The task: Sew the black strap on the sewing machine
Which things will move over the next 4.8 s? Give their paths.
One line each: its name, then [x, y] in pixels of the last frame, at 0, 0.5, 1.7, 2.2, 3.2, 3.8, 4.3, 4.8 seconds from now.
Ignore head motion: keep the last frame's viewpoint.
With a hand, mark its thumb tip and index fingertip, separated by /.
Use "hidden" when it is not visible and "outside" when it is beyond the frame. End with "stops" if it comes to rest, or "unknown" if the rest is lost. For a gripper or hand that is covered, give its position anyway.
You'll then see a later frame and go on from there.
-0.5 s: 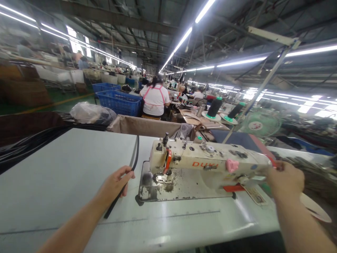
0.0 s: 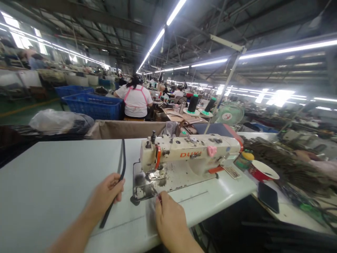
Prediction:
black strap: [121, 179] [119, 179] [119, 191] [129, 194] hidden [127, 200] [130, 199] [130, 199]
small metal thread snips: [157, 199] [148, 188] [140, 208] [145, 199] [144, 199] [141, 205] [140, 208] [142, 210]
left hand: [127, 181]/[122, 181] [123, 178]/[123, 176] [123, 208]/[124, 196] [134, 200]/[133, 192] unknown
right hand: [160, 199]/[157, 202] [151, 191]/[153, 192] [148, 205]/[146, 209] [146, 203]/[146, 204] [141, 202]/[144, 205] [140, 209]/[142, 211] [140, 212]/[142, 214] [140, 213]/[144, 217]

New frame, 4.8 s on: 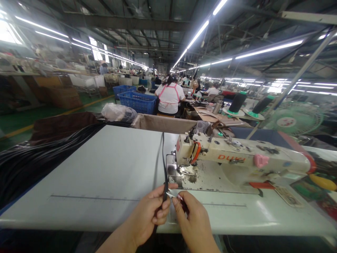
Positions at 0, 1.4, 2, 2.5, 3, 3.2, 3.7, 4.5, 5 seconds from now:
black strap: [166, 184] hidden hidden hidden [168, 182] [167, 182] [171, 182] [178, 185] [181, 183]
small metal thread snips: [175, 197] [172, 198] [163, 199] [162, 199] [180, 189] [179, 188] [174, 190] hidden hidden
right hand: [174, 199]/[177, 204] [169, 197]/[169, 197] [161, 198]/[162, 189] [164, 201]/[167, 199] [175, 193]/[177, 195] [179, 191]/[180, 199] [175, 190]/[174, 199] [179, 202]/[179, 204] [185, 203]/[179, 198]

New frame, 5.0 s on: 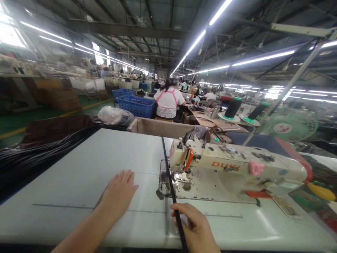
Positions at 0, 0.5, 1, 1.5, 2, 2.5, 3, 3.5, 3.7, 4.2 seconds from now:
black strap: [173, 191] [171, 189] [172, 183] stops
left hand: [137, 185]/[137, 175] [160, 191]/[156, 173] [165, 191]/[168, 176] [165, 191]/[171, 179] [167, 191]/[171, 177] [167, 193]/[170, 178] [165, 192]/[171, 181] [162, 191]/[174, 185] [160, 191]/[173, 182] [158, 189]/[172, 179]
right hand: [176, 214]/[170, 208] [189, 216]/[171, 205] [179, 202]/[170, 198] [176, 199]/[170, 191] [180, 200]/[171, 187] [182, 204]/[171, 187] [179, 202]/[172, 188] [184, 203]/[173, 195] stops

